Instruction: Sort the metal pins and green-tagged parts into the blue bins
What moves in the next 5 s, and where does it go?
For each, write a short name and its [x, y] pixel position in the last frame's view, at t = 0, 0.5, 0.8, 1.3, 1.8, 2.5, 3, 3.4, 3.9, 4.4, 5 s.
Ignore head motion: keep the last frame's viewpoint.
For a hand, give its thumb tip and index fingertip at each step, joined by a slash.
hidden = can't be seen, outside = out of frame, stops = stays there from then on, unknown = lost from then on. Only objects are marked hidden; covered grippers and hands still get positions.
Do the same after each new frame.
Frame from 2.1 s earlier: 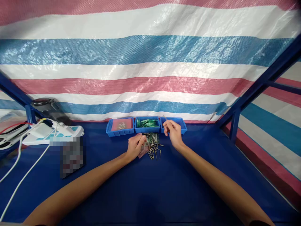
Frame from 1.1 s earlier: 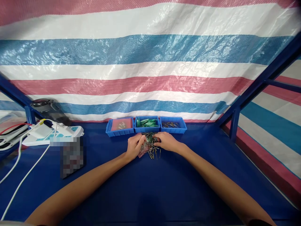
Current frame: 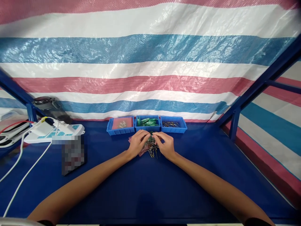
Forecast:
right hand: [155, 137]/[152, 135] [154, 138]/[151, 137] [154, 137]/[152, 138] [152, 139]/[154, 146] [153, 139]/[154, 145] [152, 141]/[150, 140] [154, 139]/[152, 141] [151, 142]/[150, 144] [153, 140]/[151, 141] [152, 140]/[150, 142] [155, 138]/[154, 143]

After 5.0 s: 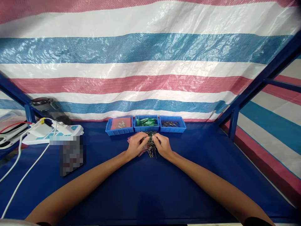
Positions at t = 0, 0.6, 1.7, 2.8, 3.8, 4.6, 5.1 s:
left hand: [148, 138]/[149, 139] [148, 138]/[150, 136] [148, 139]/[151, 136] [146, 137]/[147, 133] [146, 137]/[144, 145] [146, 138]/[149, 134] [148, 138]/[149, 134]

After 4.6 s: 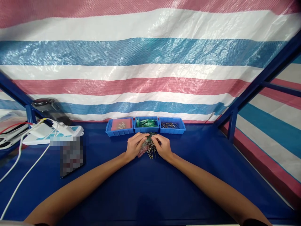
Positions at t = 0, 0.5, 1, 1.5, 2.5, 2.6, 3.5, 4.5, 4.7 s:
small bunch of metal pins: hidden hidden [153, 137] [150, 139] [157, 129] [162, 121] hidden hidden hidden
left hand: [146, 138]/[149, 135] [147, 139]/[148, 135] [149, 140]/[148, 145] [146, 138]/[149, 137] [143, 137]/[146, 132] stops
right hand: [153, 138]/[150, 140] [151, 140]/[149, 143] [154, 137]/[154, 146] [150, 140]/[153, 147] [159, 127]/[157, 131] [163, 121]/[160, 125] [155, 147]/[156, 141] [163, 150]/[162, 154] [155, 141]/[154, 143]

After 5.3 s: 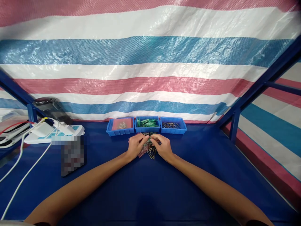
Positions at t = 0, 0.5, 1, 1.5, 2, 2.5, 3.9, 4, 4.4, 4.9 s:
left hand: [148, 137]/[146, 143] [148, 137]/[149, 140] [146, 137]/[149, 136] [148, 138]/[148, 134] [149, 138]/[149, 140] [146, 136]/[147, 145] [150, 140]/[150, 137] [150, 140]/[150, 138] [149, 138]/[148, 141] [147, 137]/[143, 146]
right hand: [152, 138]/[150, 139] [152, 139]/[151, 143] [154, 137]/[151, 140] [151, 139]/[149, 142] [153, 137]/[152, 143] [153, 139]/[152, 144] [155, 137]/[153, 142] [154, 138]/[153, 144] [154, 138]/[155, 148] [151, 141]/[148, 141]

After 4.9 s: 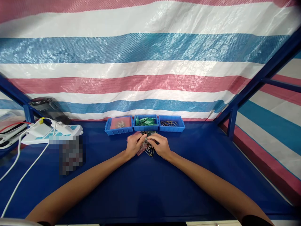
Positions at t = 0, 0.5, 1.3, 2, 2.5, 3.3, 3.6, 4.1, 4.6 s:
left hand: [146, 136]/[142, 145] [149, 139]/[151, 138] [145, 137]/[147, 132] [148, 138]/[150, 137] [145, 137]/[142, 144] [145, 137]/[147, 134] [147, 139]/[147, 134] [148, 138]/[150, 138] [146, 137]/[148, 139]
right hand: [149, 140]/[147, 140] [154, 135]/[155, 145] [152, 137]/[148, 135] [153, 135]/[152, 141] [149, 140]/[147, 141] [152, 137]/[150, 138] [149, 141]/[145, 140] [153, 136]/[154, 145] [151, 138]/[149, 141]

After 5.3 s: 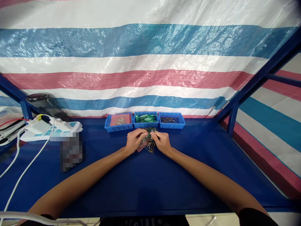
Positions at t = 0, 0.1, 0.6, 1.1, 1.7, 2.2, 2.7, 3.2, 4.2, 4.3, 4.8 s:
left hand: [147, 134]/[148, 134] [147, 134]/[147, 134] [146, 133]/[149, 131] [147, 134]/[148, 129] [147, 134]/[148, 135] [146, 133]/[140, 143] [148, 135]/[150, 134] [147, 135]/[148, 131] [149, 136]/[151, 135] [149, 136]/[149, 137] [146, 133]/[143, 142]
right hand: [152, 133]/[153, 141] [151, 134]/[150, 136] [150, 134]/[151, 140] [150, 136]/[147, 133] [152, 133]/[151, 139] [150, 136]/[147, 135] [151, 134]/[152, 141] [152, 134]/[150, 135] [153, 132]/[157, 142] [153, 132]/[156, 143] [150, 136]/[150, 140]

